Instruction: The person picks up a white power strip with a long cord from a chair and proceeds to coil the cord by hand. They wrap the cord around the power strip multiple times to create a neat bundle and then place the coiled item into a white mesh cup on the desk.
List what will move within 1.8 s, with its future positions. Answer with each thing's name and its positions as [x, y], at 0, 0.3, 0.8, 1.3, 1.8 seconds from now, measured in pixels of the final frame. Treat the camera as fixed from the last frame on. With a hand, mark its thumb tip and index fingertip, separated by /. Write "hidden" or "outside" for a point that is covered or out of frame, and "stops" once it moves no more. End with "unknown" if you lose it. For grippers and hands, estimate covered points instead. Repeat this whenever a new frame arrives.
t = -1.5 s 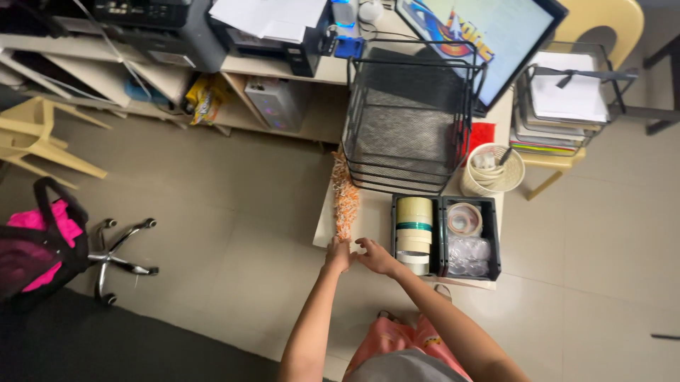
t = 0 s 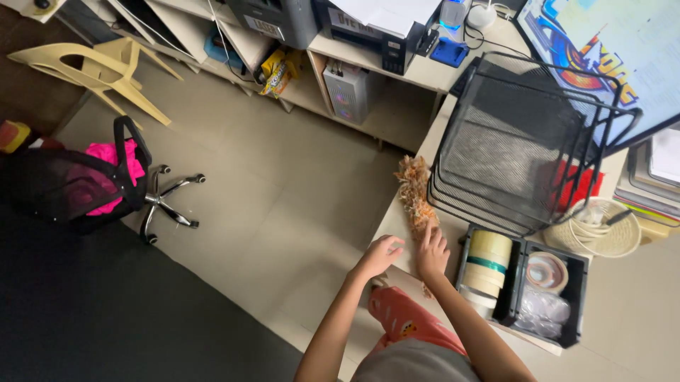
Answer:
orange and white fluffy duster: [421, 212] [408, 190] stops
black mesh tiered paper tray: [515, 149] [515, 149] [515, 149] [506, 171] [516, 182]
left hand: [402, 250]/[402, 243] [398, 238]/[398, 233] [398, 212]/[405, 203] [456, 171]/[456, 138] [467, 159]/[467, 122]
right hand: [423, 243]/[436, 220] [403, 234]/[407, 208] [393, 212]/[402, 182] [540, 206]/[564, 195] [625, 194]/[644, 190]

